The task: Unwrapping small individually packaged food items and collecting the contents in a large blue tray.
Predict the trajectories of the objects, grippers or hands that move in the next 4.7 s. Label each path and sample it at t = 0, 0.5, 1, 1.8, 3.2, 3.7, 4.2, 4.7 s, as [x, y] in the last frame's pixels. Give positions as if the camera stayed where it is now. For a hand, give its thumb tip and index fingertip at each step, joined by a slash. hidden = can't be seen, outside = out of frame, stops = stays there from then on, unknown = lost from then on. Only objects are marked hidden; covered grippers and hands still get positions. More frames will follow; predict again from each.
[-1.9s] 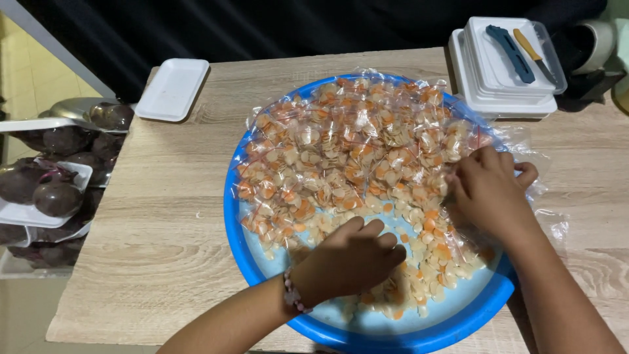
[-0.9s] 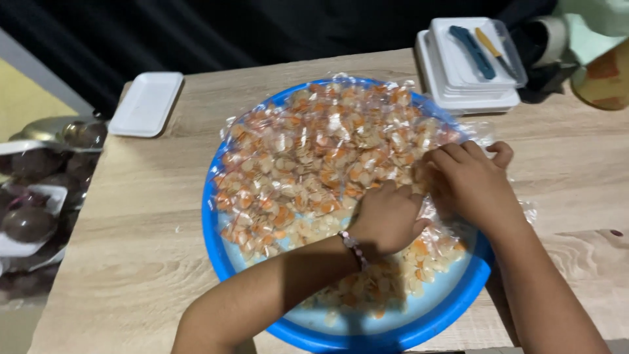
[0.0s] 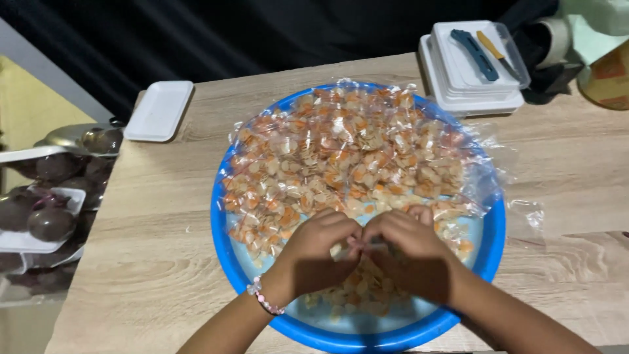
small clear plastic bag: [356, 246] [353, 253] [349, 239] [338, 238] [324, 221] [340, 249] stops
left hand: [355, 250]/[355, 250] [354, 251]/[353, 245] [352, 249]/[345, 229] [350, 250]/[354, 232] [338, 229]/[331, 207] [357, 263]/[360, 234] [354, 257]/[353, 236] [356, 258]/[353, 230]
right hand: [364, 251]/[365, 249] [360, 253]/[366, 252] [360, 255]/[360, 244] [370, 247]/[367, 235] [364, 247]/[356, 233] [366, 248]/[359, 233] [362, 250]/[356, 235] [358, 253]/[354, 242]

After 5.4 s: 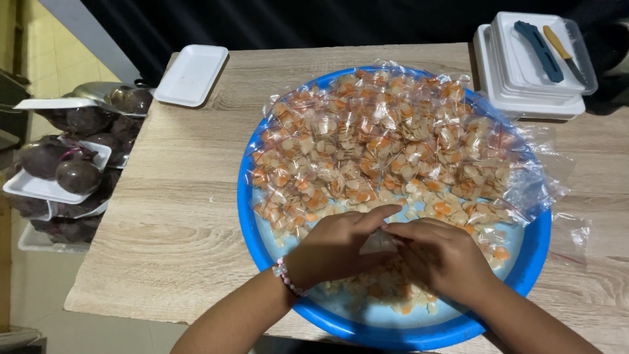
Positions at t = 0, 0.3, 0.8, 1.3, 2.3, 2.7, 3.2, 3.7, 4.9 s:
small clear plastic bag: [376, 242] [377, 243] [378, 238] [370, 221] [371, 223] [378, 233] stops
left hand: [393, 260]/[401, 210] [392, 260]/[399, 212] [394, 254]/[398, 222] [385, 233]/[393, 196] [386, 234]/[386, 204] [390, 249]/[394, 216] [391, 253]/[395, 221] [390, 252]/[394, 223] [392, 253]/[394, 230]
right hand: [399, 249]/[386, 230] [394, 258]/[382, 228] [404, 253]/[397, 224] [388, 270]/[373, 260] [402, 233]/[399, 220] [403, 239]/[401, 220] [397, 243]/[396, 220] [397, 244]/[398, 217] [398, 250]/[396, 231]

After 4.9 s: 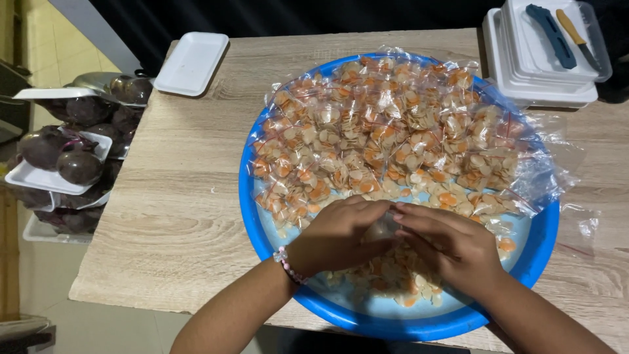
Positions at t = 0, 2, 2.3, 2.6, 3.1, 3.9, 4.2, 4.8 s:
small clear plastic bag: [381, 227] [366, 202] [350, 191] [350, 191] [355, 195] [374, 224] [372, 222] [375, 227]
left hand: [395, 244]/[398, 221] [379, 212]/[386, 185] [363, 197]/[370, 173] [364, 198]/[371, 174] [368, 203]/[375, 178] [391, 242]/[385, 221] [386, 235]/[383, 214] [384, 241]/[383, 216]
right hand: [401, 241]/[400, 222] outside [379, 265]/[378, 261] [378, 273]/[353, 240] [385, 249]/[371, 239] [395, 225]/[394, 210] [395, 225]/[391, 205] [411, 228]/[388, 199]

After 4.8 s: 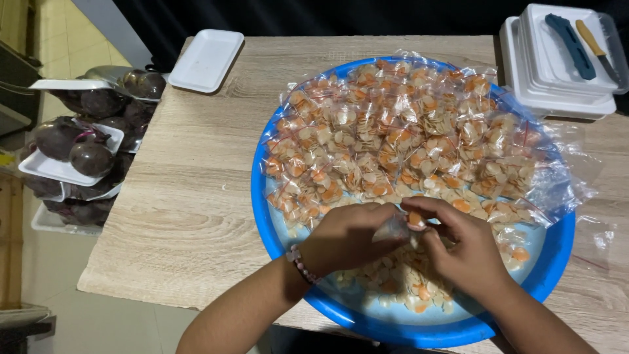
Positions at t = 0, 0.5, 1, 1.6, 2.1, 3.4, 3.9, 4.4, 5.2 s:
small clear plastic bag: [392, 229] [390, 230] [377, 199] [378, 200] [379, 201] [390, 228] stops
left hand: [401, 243]/[400, 219] [401, 244]/[404, 215] [396, 206]/[395, 195] [397, 210]/[397, 186] [398, 208]/[398, 188] [404, 248]/[410, 229] [404, 245]/[411, 226] [406, 242]/[410, 229] [404, 246]/[416, 226]
right hand: [430, 232]/[407, 202] [408, 231]/[405, 206] [409, 235]/[395, 207] [398, 265]/[382, 259] [407, 242]/[397, 223] [412, 236]/[409, 217] [408, 238]/[406, 217] [408, 243]/[406, 220] [409, 239]/[405, 213]

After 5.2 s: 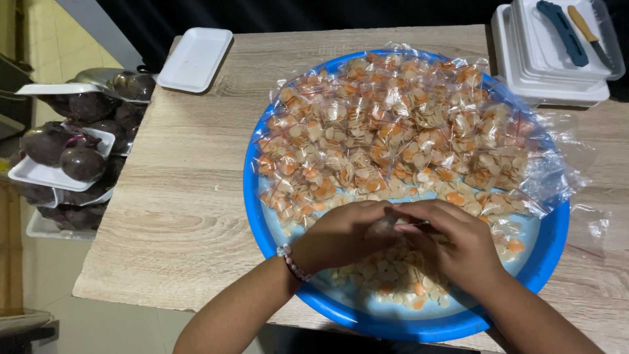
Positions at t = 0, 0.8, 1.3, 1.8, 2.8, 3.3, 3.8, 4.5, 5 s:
small clear plastic bag: [383, 227] [383, 229] [384, 229] [380, 210] [368, 195] [371, 200] [390, 223] stops
left hand: [396, 242]/[408, 221] [400, 245]/[405, 232] [396, 244]/[397, 232] [396, 217]/[396, 212] [385, 198]/[384, 184] [390, 206]/[390, 193] [399, 239]/[403, 227] [402, 247]/[408, 232] [400, 248]/[401, 236]
right hand: [401, 234]/[396, 209] [404, 235]/[398, 213] [418, 234]/[395, 222] [410, 231]/[412, 223] [379, 279]/[368, 268] [398, 251]/[383, 245] [428, 223]/[428, 217] [425, 223]/[425, 216] [422, 225]/[422, 216]

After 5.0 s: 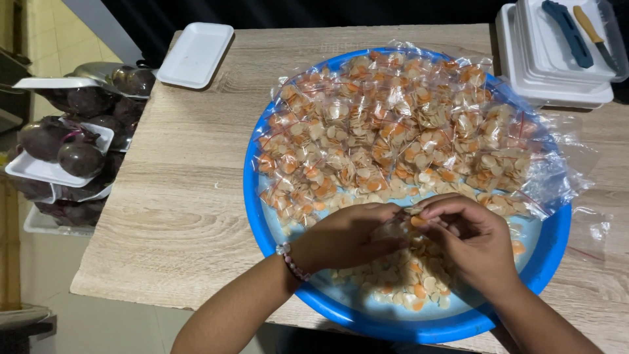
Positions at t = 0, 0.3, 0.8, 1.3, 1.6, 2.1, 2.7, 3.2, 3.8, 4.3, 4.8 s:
small clear plastic bag: [393, 228] [391, 228] [389, 227] [389, 223] [392, 220] [394, 219] [393, 221] [393, 220] [375, 194] [380, 197] [383, 201]
left hand: [402, 249]/[403, 237] [402, 247]/[415, 226] [400, 246]/[400, 235] [404, 238]/[413, 216] [404, 238]/[415, 208] [405, 239]/[414, 208] [407, 240]/[413, 210] [405, 241]/[416, 207] [393, 208]/[392, 175] [395, 208]/[399, 175] [399, 213]/[405, 180]
right hand: [424, 226]/[424, 216] [423, 229]/[421, 217] [415, 230]/[415, 218] [413, 227]/[414, 213] [414, 224]/[415, 213] [421, 225]/[422, 201] [423, 222]/[420, 197] [415, 224]/[412, 199] [386, 259]/[358, 235] [381, 286]/[374, 288] [381, 285]/[383, 291]

